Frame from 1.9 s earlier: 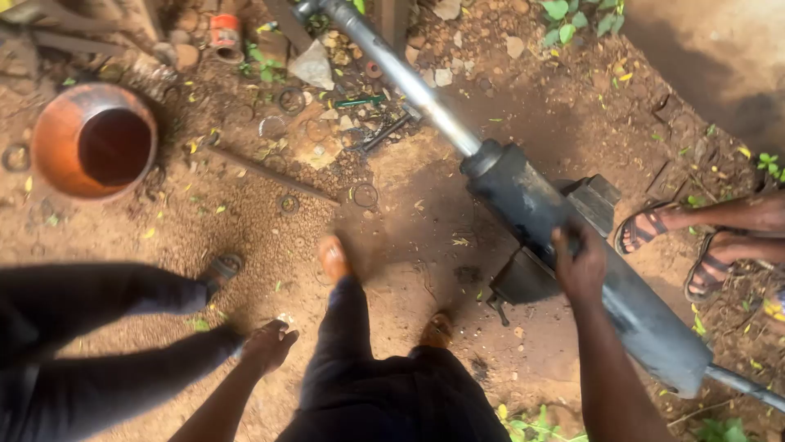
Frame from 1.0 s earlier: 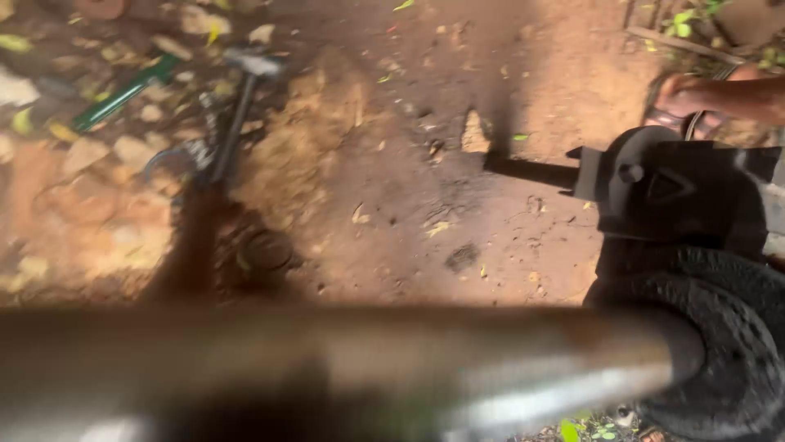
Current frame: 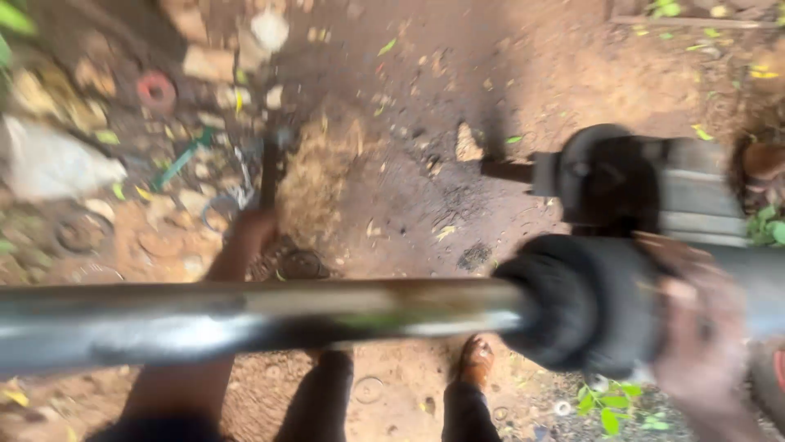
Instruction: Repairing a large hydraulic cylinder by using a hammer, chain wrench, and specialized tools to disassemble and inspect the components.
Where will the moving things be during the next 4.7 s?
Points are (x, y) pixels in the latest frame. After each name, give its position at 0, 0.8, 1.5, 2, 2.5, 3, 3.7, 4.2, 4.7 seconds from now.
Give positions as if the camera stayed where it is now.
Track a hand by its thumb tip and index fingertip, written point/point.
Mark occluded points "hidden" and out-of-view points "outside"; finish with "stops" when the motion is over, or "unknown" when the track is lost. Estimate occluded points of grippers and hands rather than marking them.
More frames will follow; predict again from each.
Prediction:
short steel sledge hammer: (271, 176) outside outside outside outside outside outside outside outside
left hand: (278, 213)/(276, 223) outside outside outside outside outside outside outside outside
right hand: (673, 285)/(670, 263) outside outside (611, 406)/(610, 412) (590, 435)/(607, 416) outside outside unknown

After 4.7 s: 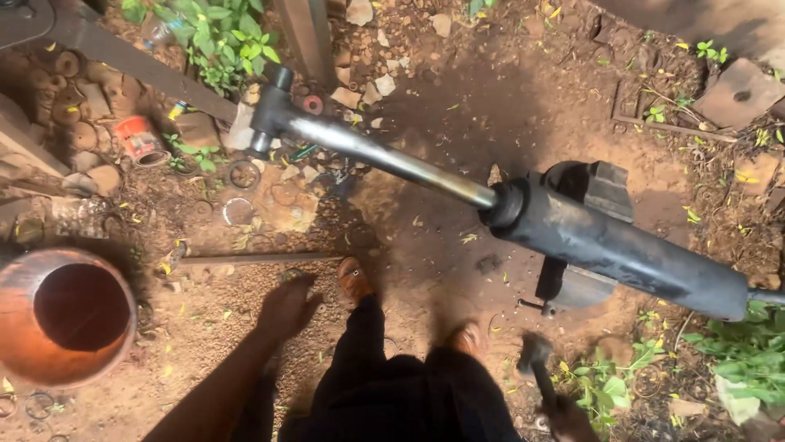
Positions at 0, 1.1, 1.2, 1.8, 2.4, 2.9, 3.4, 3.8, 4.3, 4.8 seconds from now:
short steel sledge hammer: (541, 374) (591, 239) (671, 195) (735, 209) (736, 258) (739, 283) (561, 252) (681, 191) (684, 215) (583, 228)
left hand: (323, 296)/(316, 276) (448, 230)/(468, 241) (448, 224)/(468, 234) (454, 210)/(473, 215) (459, 213)/(474, 219) (460, 217)/(474, 223) (448, 289)/(461, 298) (436, 287)/(448, 296) (468, 209)/(477, 216) (467, 210)/(475, 216)
right hand: (539, 404)/(541, 411) (589, 268)/(587, 260) (652, 241)/(650, 224) (710, 192)/(702, 192) (661, 275)/(672, 269) (633, 274)/(640, 271) (571, 291)/(573, 291) (639, 222)/(633, 226) (641, 255)/(655, 249) (569, 266)/(572, 265)

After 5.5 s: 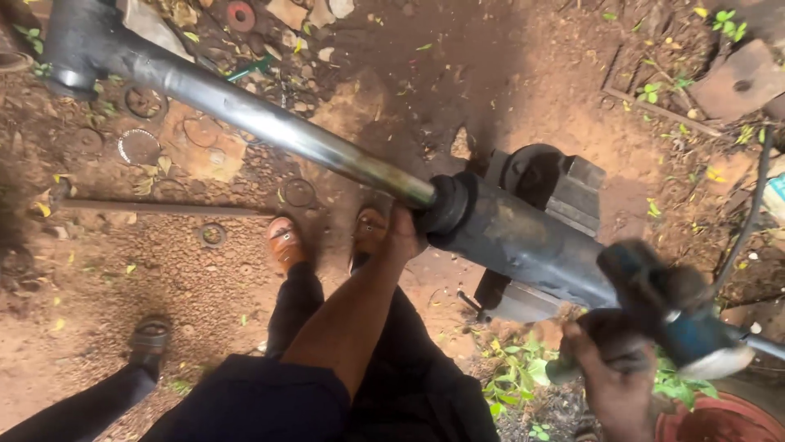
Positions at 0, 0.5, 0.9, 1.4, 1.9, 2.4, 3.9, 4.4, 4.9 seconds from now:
short steel sledge hammer: (644, 317) (535, 262) (552, 274) (522, 359) (555, 238) (512, 266) (706, 107) (604, 123) (549, 181)
left hand: (419, 187)/(433, 198) (418, 192)/(432, 207) (416, 185)/(434, 197) (423, 173)/(451, 180) (421, 173)/(449, 178) (419, 169)/(447, 170) (439, 187)/(459, 189) (439, 185)/(457, 189) (419, 188)/(441, 190)
right hand: (565, 328)/(580, 333) (516, 304)/(523, 290) (515, 300)/(528, 294) (524, 318)/(535, 314) (559, 273)/(567, 256) (523, 294)/(528, 282) (623, 186)/(635, 170) (592, 159)/(596, 143) (569, 220)/(568, 182)

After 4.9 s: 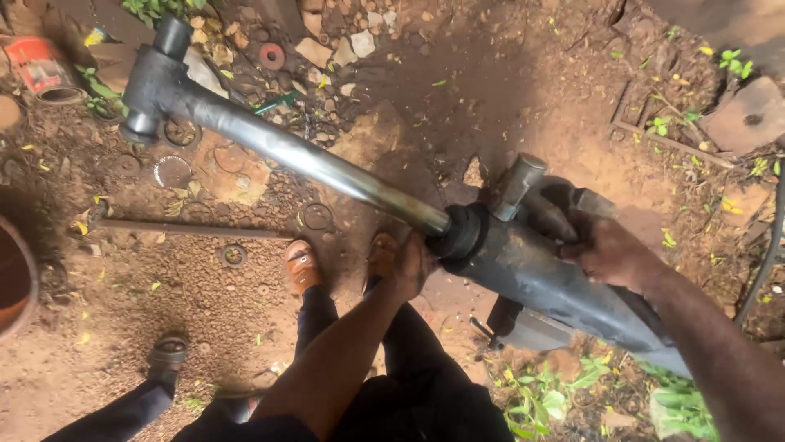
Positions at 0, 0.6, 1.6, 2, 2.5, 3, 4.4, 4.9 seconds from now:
short steel sledge hammer: (548, 219) (557, 254) (392, 302) (395, 308) (354, 271) stops
green-handled chain wrench: (277, 102) (277, 102) (277, 102) hidden hidden hidden (296, 115) (300, 124)
left hand: (424, 224)/(445, 226) (399, 254)/(405, 259) (136, 345)/(144, 340) (94, 312)/(98, 303) (91, 232)/(97, 221) (61, 148)/(70, 144) (261, 119)/(261, 108) (271, 136)/(273, 132)
right hand: (563, 260)/(562, 223) (542, 309)/(552, 292) (317, 361)/(328, 349) (350, 341)/(362, 330) (389, 377)/(396, 364) (378, 247)/(400, 248) unknown

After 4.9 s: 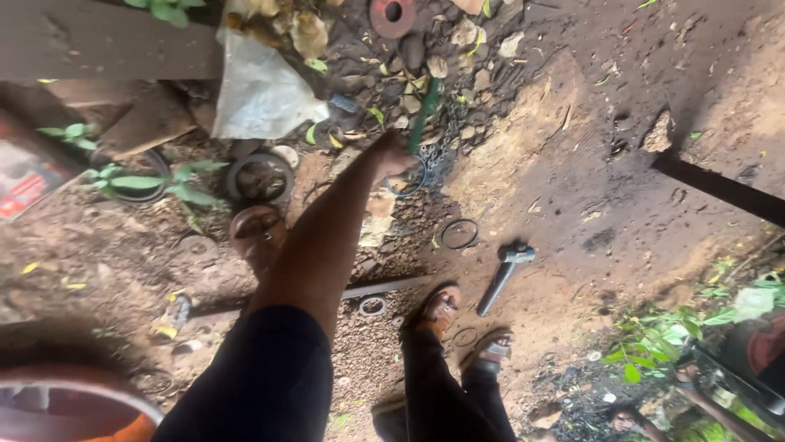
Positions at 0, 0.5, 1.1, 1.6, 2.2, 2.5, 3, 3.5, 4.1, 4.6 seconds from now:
green-handled chain wrench: (423, 120) (381, 297) hidden hidden outside outside outside outside outside outside
left hand: (405, 166)/(404, 157) (364, 344)/(357, 351) unknown

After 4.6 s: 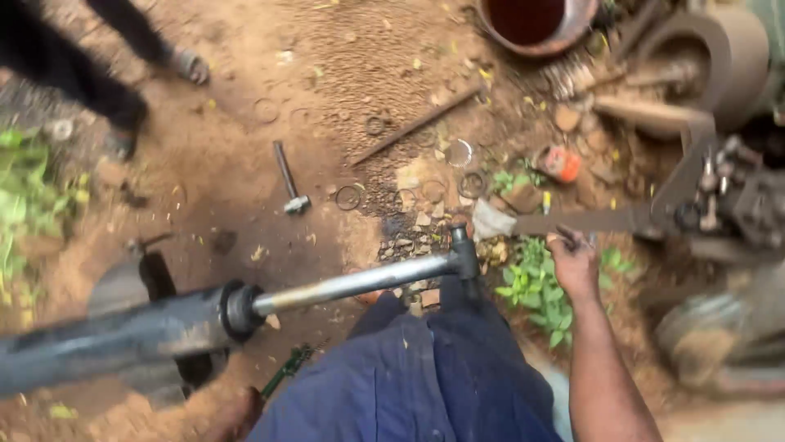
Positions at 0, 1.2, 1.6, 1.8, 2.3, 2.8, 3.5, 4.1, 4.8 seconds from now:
green-handled chain wrench: (285, 371) (231, 392) (169, 413) (164, 389) (211, 428) outside outside outside outside
left hand: (261, 417)/(253, 422) (197, 438)/outside outside outside outside outside outside outside outside
right hand: (548, 241)/(554, 237) (360, 352)/(366, 325) (253, 387)/(263, 336) (244, 404)/(279, 352) (299, 419)/(316, 372) outside outside outside outside

